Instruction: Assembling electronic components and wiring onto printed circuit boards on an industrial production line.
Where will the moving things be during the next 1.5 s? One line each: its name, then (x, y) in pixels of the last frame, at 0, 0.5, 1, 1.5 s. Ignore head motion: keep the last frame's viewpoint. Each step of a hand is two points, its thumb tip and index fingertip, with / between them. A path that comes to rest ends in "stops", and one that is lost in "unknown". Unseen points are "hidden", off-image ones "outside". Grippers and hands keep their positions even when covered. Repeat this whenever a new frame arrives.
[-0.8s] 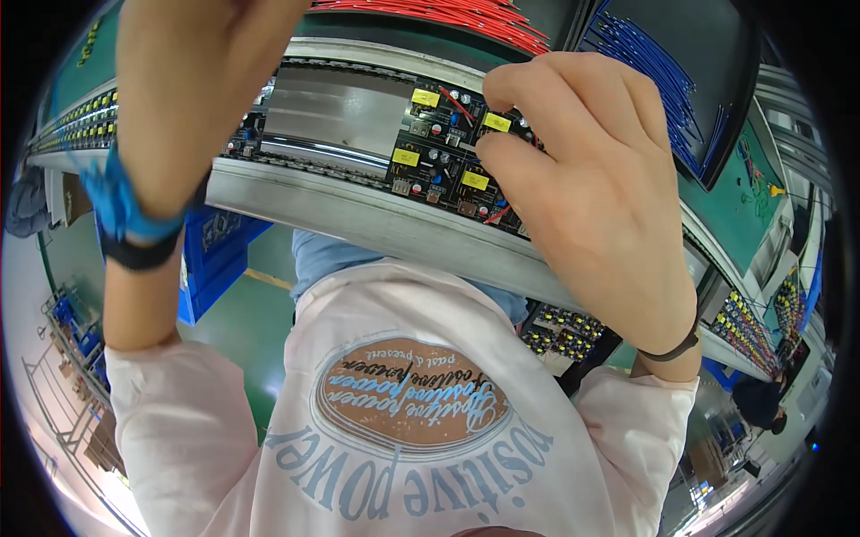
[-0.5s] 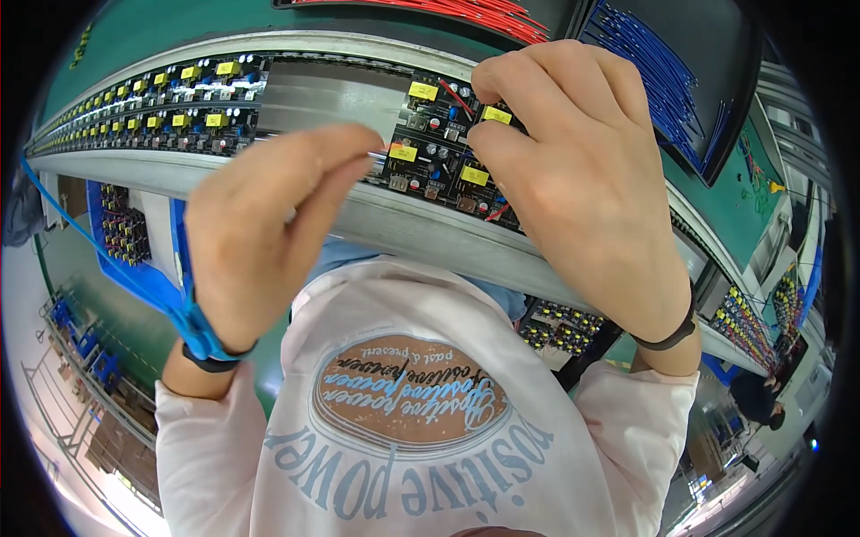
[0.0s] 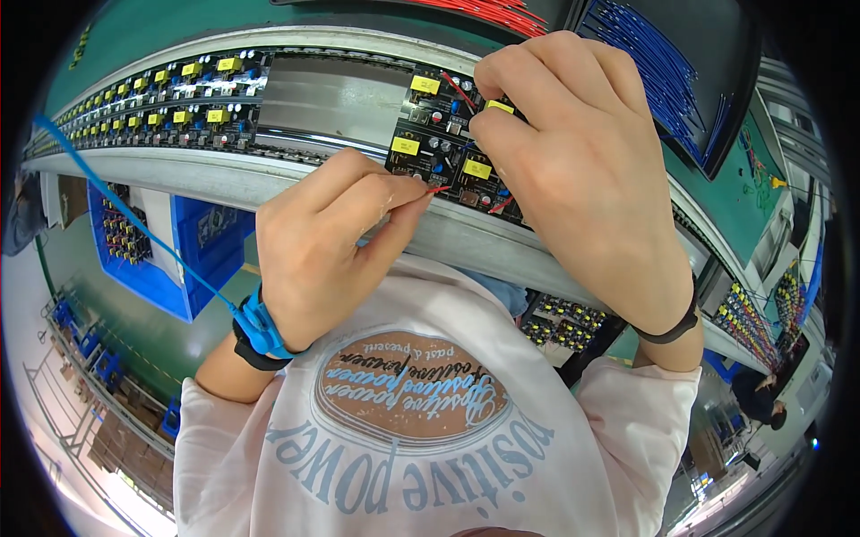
short red wire: (435, 191) (448, 178) hidden hidden
left hand: (410, 201)/(418, 187) (427, 198)/(430, 189) (427, 197)/(432, 186) (426, 195)/(438, 179)
right hand: (507, 162)/(504, 142) (498, 158)/(497, 136) (491, 169)/(491, 147) (500, 163)/(515, 143)

